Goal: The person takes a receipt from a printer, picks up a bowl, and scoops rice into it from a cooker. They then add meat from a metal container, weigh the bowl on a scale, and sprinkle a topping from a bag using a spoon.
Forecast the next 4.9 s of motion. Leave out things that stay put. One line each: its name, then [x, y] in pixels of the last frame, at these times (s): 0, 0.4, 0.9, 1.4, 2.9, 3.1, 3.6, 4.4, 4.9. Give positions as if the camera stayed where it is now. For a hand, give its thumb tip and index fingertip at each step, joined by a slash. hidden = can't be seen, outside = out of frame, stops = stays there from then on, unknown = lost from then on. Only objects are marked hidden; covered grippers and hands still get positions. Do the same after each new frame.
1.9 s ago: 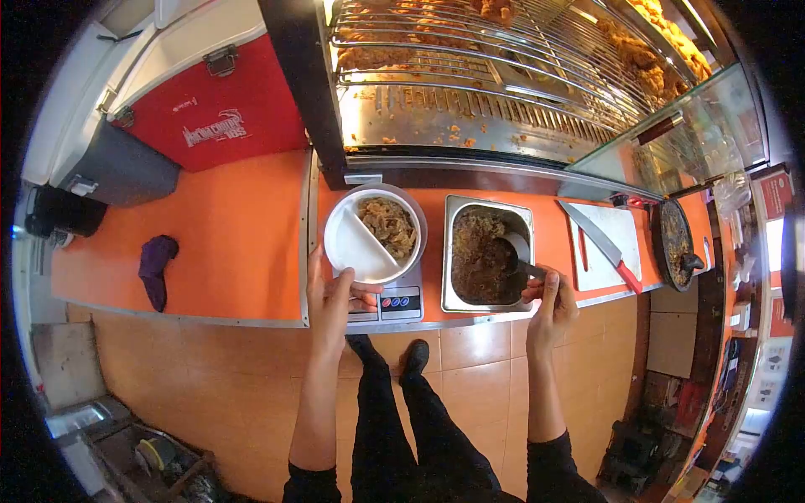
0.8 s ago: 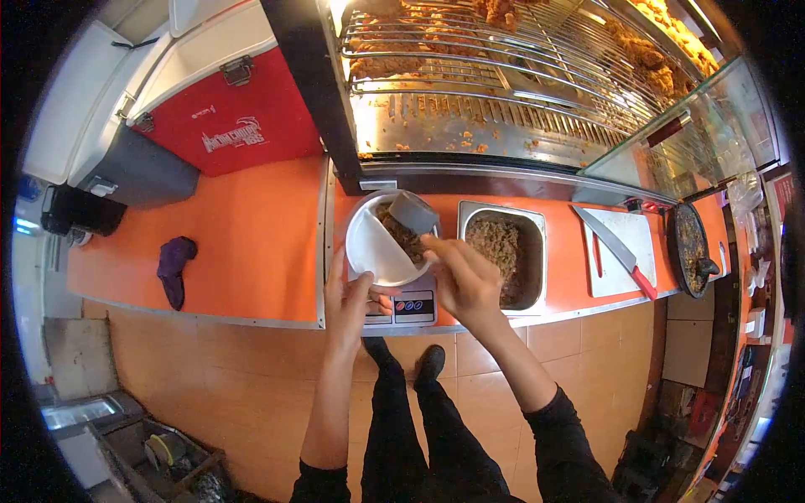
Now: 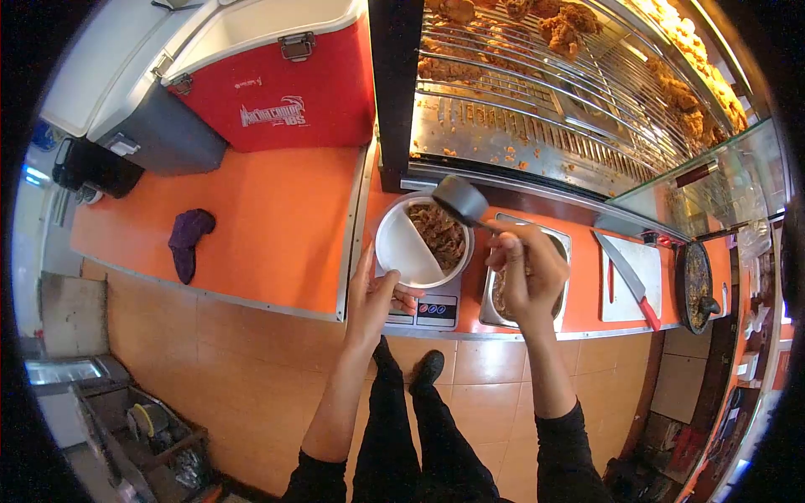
dark measuring scoop: [460, 201] [461, 207] [497, 226] [521, 239] [529, 290] [526, 290] [525, 290] [450, 208] [457, 212]
right hand: [491, 239]/[486, 231] [487, 256]/[483, 239] [529, 269]/[523, 259] [569, 270]/[556, 261] [561, 289]/[555, 290] [554, 287]/[550, 292] [570, 287]/[557, 292] [474, 241]/[471, 229] [485, 248]/[480, 237]

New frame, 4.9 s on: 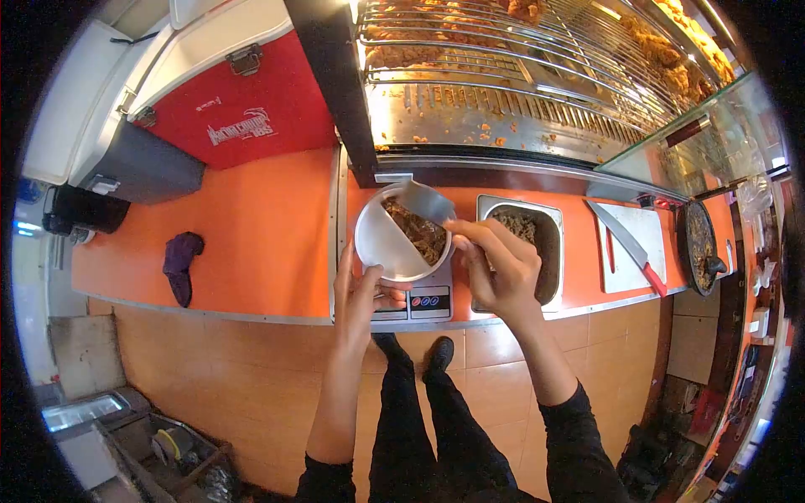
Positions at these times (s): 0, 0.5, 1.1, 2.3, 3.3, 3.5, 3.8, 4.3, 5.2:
dark measuring scoop: [425, 204] [437, 232] [545, 244] [576, 271] [469, 257] [383, 262] [235, 257] [67, 331] [53, 279]
square steel pan of shredded meat: [521, 249] [521, 249] [521, 249] [533, 263] [239, 455] [185, 425] [130, 400] [87, 384] [55, 310]
left hand: [378, 266]/[363, 241] [381, 265]/[364, 240] [391, 260]/[373, 236] [500, 311]/[480, 259] [258, 501]/[235, 451] [209, 472]/[197, 443] [147, 439]/[142, 423] [97, 406]/[100, 400] [59, 323]/[60, 319]
right hand: [460, 237]/[453, 226] [467, 264]/[468, 255] [562, 291]/[563, 278] [614, 298]/[600, 290] [523, 293]/[510, 291] [451, 309]/[440, 304] [257, 316]/[259, 307] [69, 323]/[69, 326] [56, 290]/[57, 291]

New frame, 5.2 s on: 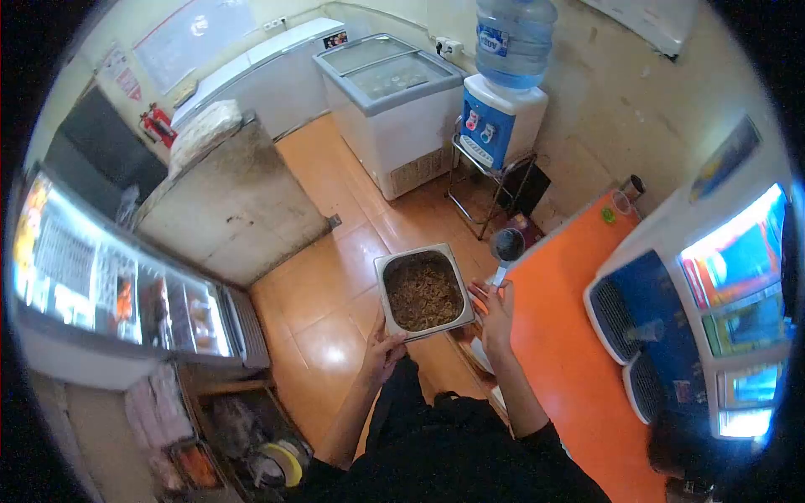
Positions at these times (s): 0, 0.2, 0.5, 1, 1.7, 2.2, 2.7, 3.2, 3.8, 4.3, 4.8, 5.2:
dark measuring scoop: [507, 245] [482, 186] [491, 161] [488, 158] [487, 171] [486, 171] [486, 170] [474, 181] [428, 236] [471, 483] outside outside
square steel pan of shredded meat: [424, 292] [412, 204] [429, 143] [452, 122] [457, 128] [457, 128] [456, 128] [443, 132] [425, 235] [469, 487] outside outside
left hand: [405, 337]/[390, 299] [392, 242]/[386, 220] [406, 161]/[408, 149] [432, 127]/[439, 121] [438, 124]/[446, 121] [438, 124]/[446, 121] [437, 126]/[444, 122] [418, 139]/[432, 134] [390, 213]/[431, 217] [449, 447]/[482, 450] outside outside
right hand: [494, 286]/[490, 287] [472, 217]/[467, 220] [472, 176]/[469, 176] [474, 160]/[471, 154] [471, 166]/[474, 165] [471, 166]/[474, 167] [470, 170]/[469, 162] [453, 180]/[451, 175] [402, 246]/[408, 245] [457, 479]/[448, 485] outside unknown

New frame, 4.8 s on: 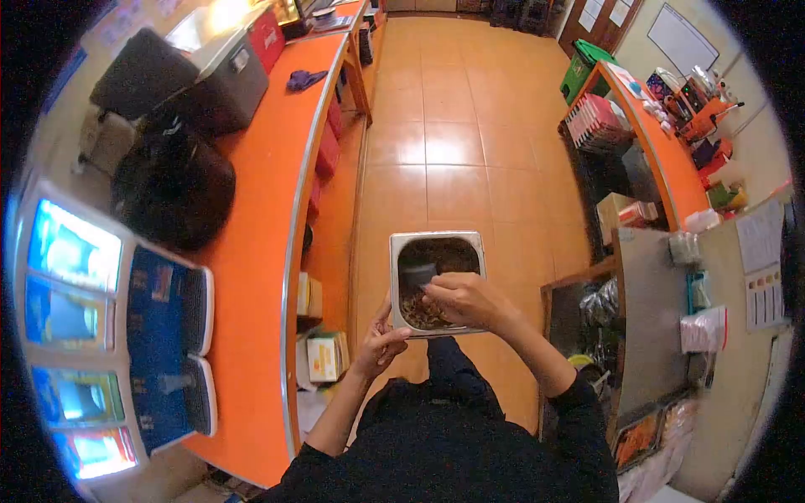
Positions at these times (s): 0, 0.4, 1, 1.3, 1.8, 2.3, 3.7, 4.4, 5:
dark measuring scoop: [419, 274] [457, 114] [442, 25] [440, 3] outside outside [306, 2] [297, 8] [297, 8]
square steel pan of shredded meat: [438, 283] [453, 155] [445, 46] [444, 23] outside outside [339, 4] stops
left hand: [407, 330]/[395, 287] [431, 171]/[417, 153] [434, 43]/[423, 42] [437, 18]/[426, 18] outside outside [353, 0]/[358, 1] outside/[351, 3] outside
right hand: [435, 301]/[438, 294] [481, 122]/[483, 117] [446, 25]/[453, 25] [449, 5]/[451, 4] outside outside outside outside outside

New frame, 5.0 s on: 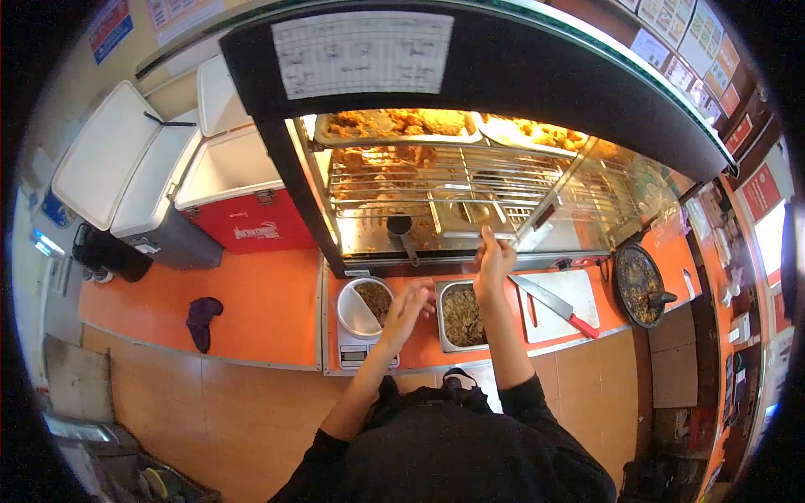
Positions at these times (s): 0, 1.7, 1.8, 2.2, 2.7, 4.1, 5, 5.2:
square steel pan of shredded meat: [465, 316] [465, 316] [465, 316] [465, 316] [465, 316] [500, 181] [531, 175] [531, 175]
square steel lid: [468, 214] [651, 288] [646, 282] [499, 318] [468, 312] [505, 163] [533, 160] [533, 160]
left hand: [424, 293]/[431, 287] [541, 367]/[545, 361] [520, 367]/[523, 361] [477, 356]/[469, 333] [442, 344]/[432, 320] [474, 173]/[468, 153] [395, 232]/[398, 246] [343, 316]/[331, 300]
right hand: [487, 227]/[489, 246] [640, 301]/[642, 292] [630, 310]/[628, 302] [512, 341]/[508, 338] [504, 335]/[506, 335] [540, 214]/[536, 195] [450, 263]/[455, 267] [396, 316]/[403, 309]

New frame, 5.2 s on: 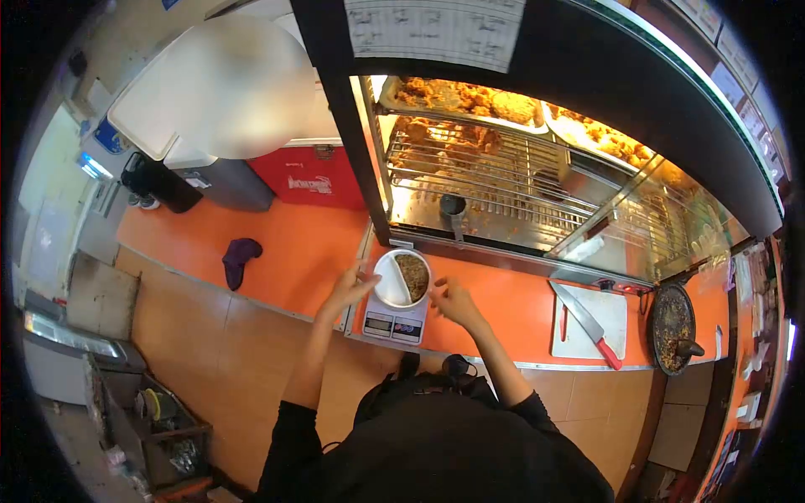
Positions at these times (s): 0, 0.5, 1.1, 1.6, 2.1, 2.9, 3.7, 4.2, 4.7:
white divided bowl: [401, 278] [403, 272] [559, 315] [676, 368] [713, 331] [704, 298] [703, 296] [703, 296] hidden
small clear bag of topping: hidden hidden hidden hidden [754, 245] [754, 245] [752, 241] [774, 242] [758, 267]
left hand: [377, 278]/[369, 261] [377, 279]/[387, 262] [541, 327]/[538, 305] [675, 374]/[668, 358] [713, 337]/[711, 327] [710, 307]/[704, 298] [704, 332]/[699, 334] [733, 301]/[725, 297] [763, 289]/[759, 282]
right hand: [429, 290]/[438, 285] [410, 294]/[430, 281] [568, 345]/[583, 321] [681, 391]/[685, 378] [715, 380]/[710, 378] [687, 408]/[681, 411] [762, 242]/[764, 238] [776, 251]/[776, 251] [766, 281]/[767, 275]

